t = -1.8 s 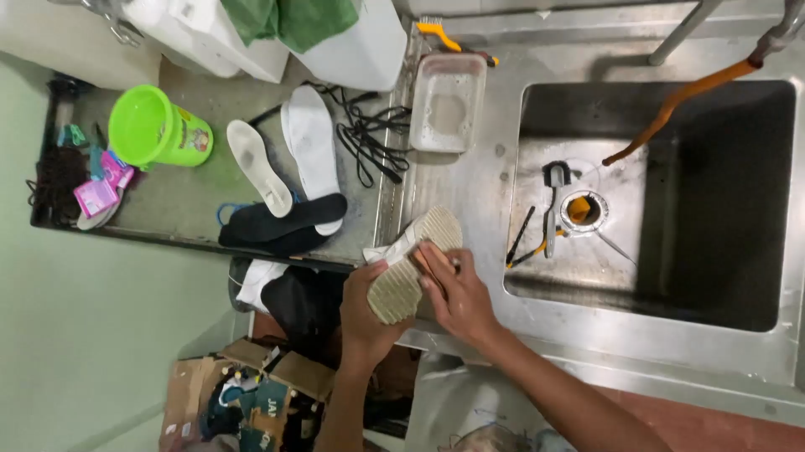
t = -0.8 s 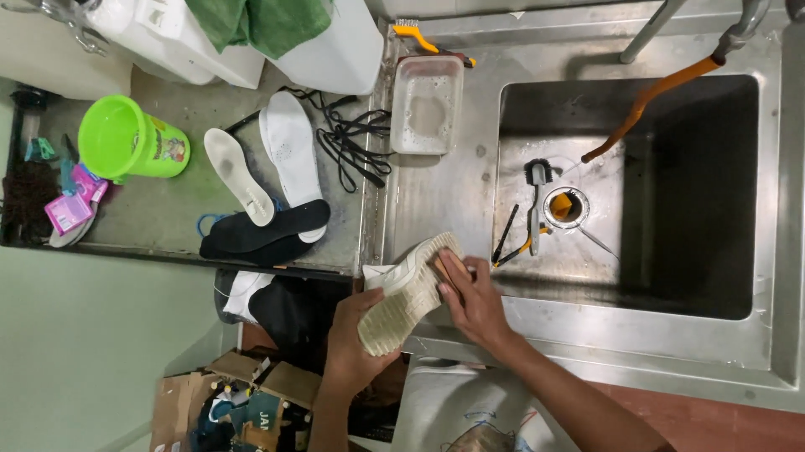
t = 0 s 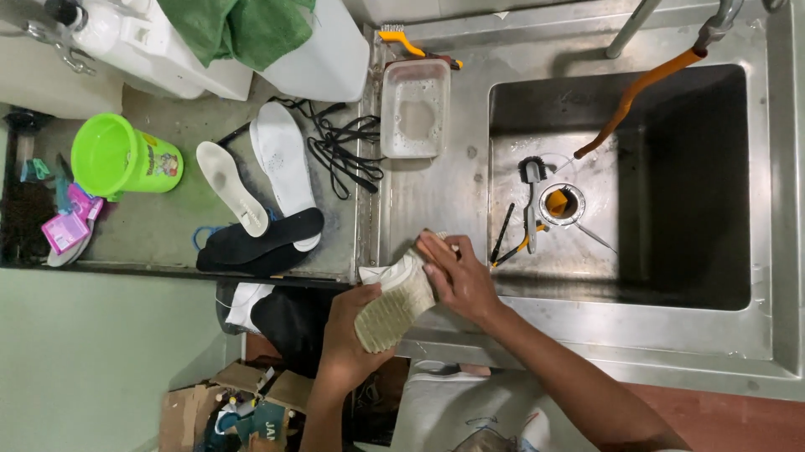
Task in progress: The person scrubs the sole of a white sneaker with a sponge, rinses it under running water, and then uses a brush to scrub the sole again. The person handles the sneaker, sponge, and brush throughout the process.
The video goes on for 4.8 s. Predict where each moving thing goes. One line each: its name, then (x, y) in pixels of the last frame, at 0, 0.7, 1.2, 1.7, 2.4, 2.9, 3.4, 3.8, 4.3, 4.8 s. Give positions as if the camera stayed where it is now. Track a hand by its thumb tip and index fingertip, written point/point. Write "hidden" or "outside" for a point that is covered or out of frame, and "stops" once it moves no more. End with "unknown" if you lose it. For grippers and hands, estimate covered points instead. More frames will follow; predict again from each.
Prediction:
white sneaker: (400, 296) (407, 283) (402, 285) (396, 290) (394, 287) (392, 279) (394, 278) (392, 276) (393, 276) (393, 284)
wooden scrub brush: (434, 251) (442, 294) (439, 283) (449, 241) (447, 237) (443, 225) (468, 249) (468, 252) (460, 234) (444, 241)
left hand: (398, 341)/(377, 294) (398, 333)/(377, 281) (396, 332)/(368, 284) (390, 334)/(359, 290) (387, 331)/(359, 287) (383, 322)/(355, 279) (377, 321)/(351, 280) (373, 318)/(349, 278) (375, 321)/(350, 276) (387, 326)/(362, 280)
right hand: (431, 266)/(427, 234) (441, 315)/(441, 280) (438, 300)/(435, 266) (448, 254)/(447, 225) (442, 250)/(441, 221) (441, 234)/(441, 207) (471, 259)/(469, 233) (473, 265)/(470, 237) (460, 242)/(460, 217) (445, 257)/(446, 224)

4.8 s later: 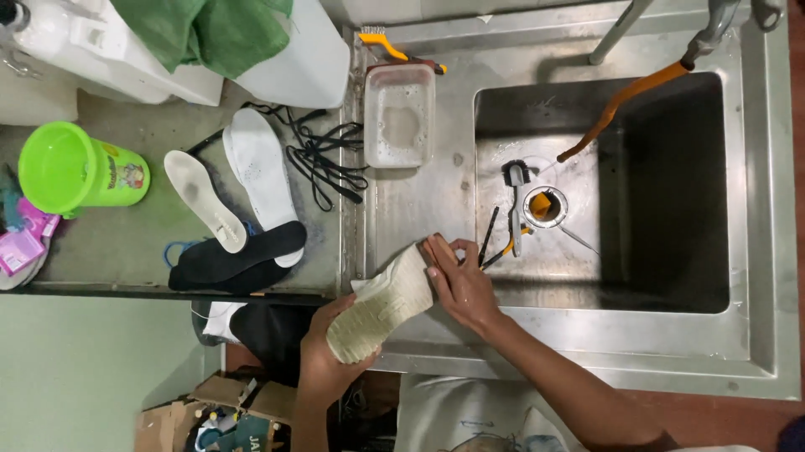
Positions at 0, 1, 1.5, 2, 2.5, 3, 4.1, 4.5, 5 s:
white sneaker: (382, 303) (393, 303) (389, 298) (402, 294) (404, 294) (406, 303) stops
wooden scrub brush: (433, 254) (422, 233) (424, 237) (444, 278) (458, 292) (449, 312) (425, 293) (434, 299) (429, 317)
left hand: (377, 347)/(350, 299) (386, 345)/(361, 300) (388, 344)/(357, 295) (397, 342)/(367, 292) (401, 341)/(369, 296) (405, 348)/(366, 305) (407, 362)/(373, 311) (409, 357)/(370, 308) (404, 352)/(368, 306)
right hand: (434, 270)/(434, 236) (418, 248)/(416, 218) (421, 252)/(419, 220) (441, 298)/(440, 263) (456, 311)/(454, 278) (449, 333)/(446, 300) (425, 309)/(420, 275) (429, 320)/(423, 284) (429, 339)/(419, 303)

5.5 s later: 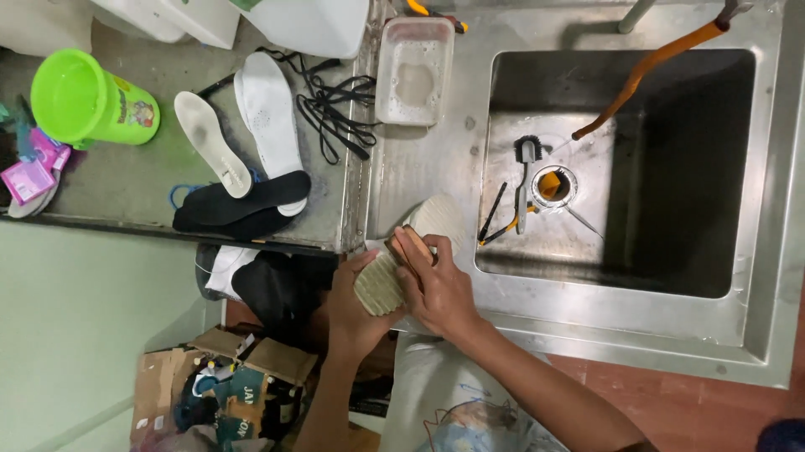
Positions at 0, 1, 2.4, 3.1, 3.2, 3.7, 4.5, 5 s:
white sneaker: (394, 261) (392, 253) (406, 234) (410, 235) (407, 229) (424, 217) (407, 220) (402, 229)
wooden scrub brush: (409, 247) (401, 243) (398, 255) (424, 246) (421, 225) (421, 262) (411, 218) (391, 266)
left hand: (399, 303)/(366, 253) (412, 293)/(374, 249) (414, 272)/(379, 236) (423, 263)/(412, 219) (414, 254)/(405, 215) (425, 234)/(415, 202) (403, 242)/(395, 208) (382, 268)/(365, 232)
right hand: (404, 271)/(400, 229) (399, 265)/(400, 222) (396, 277)/(394, 234) (417, 262)/(424, 215) (416, 241)/(426, 190) (405, 284)/(419, 241) (403, 236)/(415, 193) (378, 287)/(383, 253)

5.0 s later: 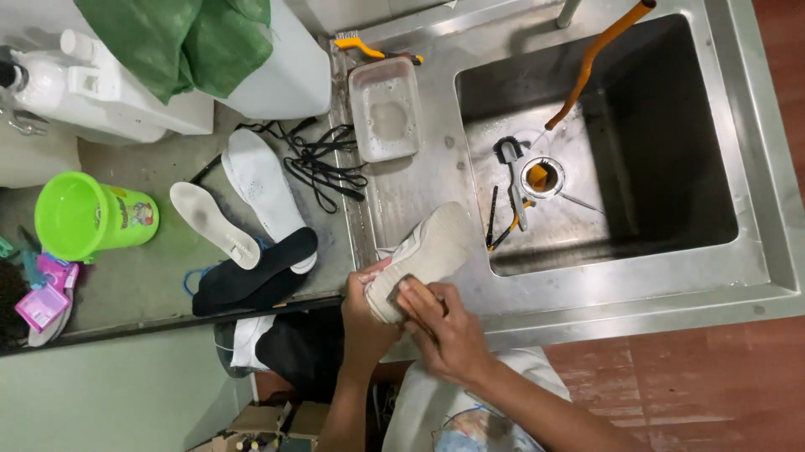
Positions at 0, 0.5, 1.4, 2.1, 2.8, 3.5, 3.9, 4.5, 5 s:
white sneaker: (419, 260) (418, 265) (414, 266) (414, 260) (414, 262) (422, 256) (429, 260) (453, 273) (473, 274)
wooden scrub brush: (418, 298) (472, 244) (447, 226) (477, 225) (476, 231) (462, 193) (472, 198) (480, 295) (509, 256)
left hand: (409, 302)/(384, 272) (417, 313)/(380, 278) (414, 314)/(378, 279) (402, 309)/(368, 276) (405, 309)/(372, 272) (417, 304)/(380, 268) (434, 308)/(387, 279) (479, 319)/(428, 290) (499, 326)/(465, 297)
right hand: (410, 322)/(408, 288) (469, 257)/(475, 226) (444, 234)/(433, 210) (477, 237)/(480, 207) (472, 241)/(479, 211) (465, 200)/(460, 175) (473, 206)/(466, 180) (483, 309)/(467, 275) (512, 264)/(502, 234)

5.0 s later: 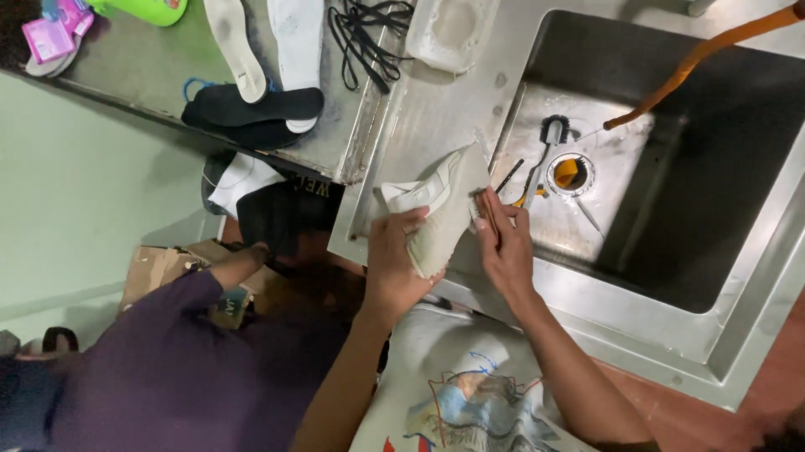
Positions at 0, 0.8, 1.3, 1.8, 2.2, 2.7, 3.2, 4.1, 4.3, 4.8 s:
white sneaker: (443, 210) (446, 205) (443, 204) (444, 202) (439, 199) (436, 190) (422, 194) stops
wooden scrub brush: (487, 215) (454, 252) (459, 216) (484, 204) (457, 195) (463, 229) (447, 186) (494, 174) (486, 188) (486, 185)
left hand: (440, 269)/(423, 225) (436, 258)/(409, 214) (425, 247)/(401, 198) (429, 243)/(401, 196) (429, 238)/(398, 193) (421, 234)/(392, 188) (412, 245)/(380, 192) (403, 240)/(374, 192) (405, 241)/(375, 194) (416, 233)/(380, 195)
right hand: (485, 224)/(493, 191) (447, 270)/(451, 234) (454, 231)/(450, 200) (479, 219)/(483, 187) (449, 213)/(458, 177) (457, 246)/(460, 209) (438, 204)/(434, 168) (488, 183)/(499, 153) (481, 199)/(485, 173) (477, 194)/(486, 160)

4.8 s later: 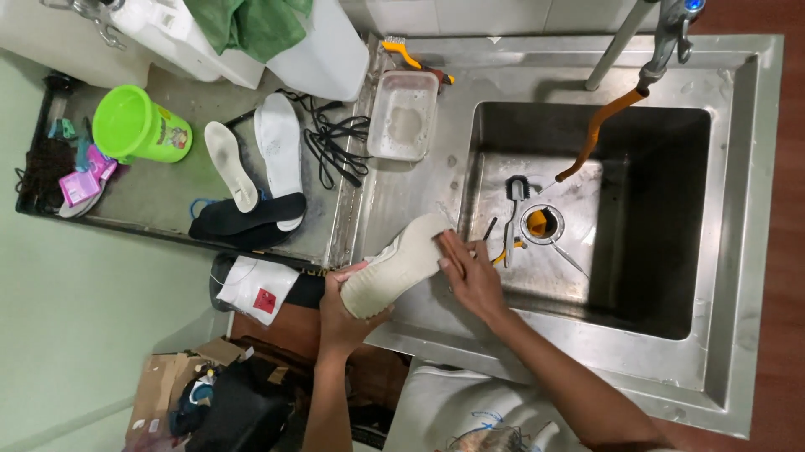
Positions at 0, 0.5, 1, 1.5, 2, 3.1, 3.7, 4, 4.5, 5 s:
white sneaker: (396, 265) (401, 262) (399, 254) (401, 253) (406, 254) (400, 248) (405, 249) (406, 251) (414, 250) (424, 235)
wooden scrub brush: (450, 251) (399, 290) (398, 275) (389, 250) (421, 282) (434, 268) (436, 260) (427, 277) (413, 288) (403, 239)
left hand: (392, 304)/(355, 275) (395, 309)/(363, 274) (397, 308)/(366, 266) (402, 291)/(369, 260) (402, 292)/(366, 256) (397, 286)/(360, 248) (404, 289)/(368, 252) (405, 291)/(368, 256) (410, 284)/(380, 256) (405, 264)/(391, 242)
right hand: (444, 260)/(447, 230) (396, 315)/(393, 273) (398, 291)/(395, 253) (387, 265)/(390, 224) (418, 299)/(417, 259) (433, 282)/(433, 246) (431, 274)/(430, 238) (425, 294)/(426, 257) (408, 313)/(401, 277) (395, 264)/(387, 223)

